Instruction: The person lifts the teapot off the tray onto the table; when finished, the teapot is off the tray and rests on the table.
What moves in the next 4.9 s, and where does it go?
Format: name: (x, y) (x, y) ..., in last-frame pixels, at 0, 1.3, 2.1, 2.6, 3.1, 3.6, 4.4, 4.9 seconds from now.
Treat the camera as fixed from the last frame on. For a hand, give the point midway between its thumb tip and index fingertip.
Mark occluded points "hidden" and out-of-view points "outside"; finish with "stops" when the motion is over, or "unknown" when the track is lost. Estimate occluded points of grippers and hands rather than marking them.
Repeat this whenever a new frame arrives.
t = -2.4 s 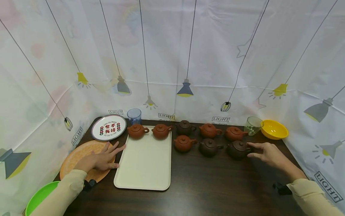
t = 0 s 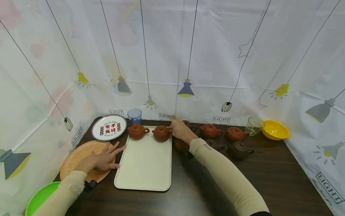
reddish-brown clay teapot: (161, 133) (185, 161) stops
reddish-brown clay teapot: (137, 132) (137, 132) (137, 132) (137, 132) (137, 132) (136, 131) (137, 129) (161, 137)
right hand: (176, 129) (201, 156) (199, 154) (183, 138) (147, 126) (150, 127) (153, 128) (179, 133)

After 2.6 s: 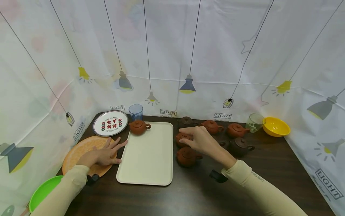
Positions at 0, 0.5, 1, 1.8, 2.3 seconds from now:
reddish-brown clay teapot: (138, 127) (138, 127) (137, 127) (138, 125) (163, 133)
right hand: (184, 135) (149, 123) (152, 123) (154, 124) (180, 130)

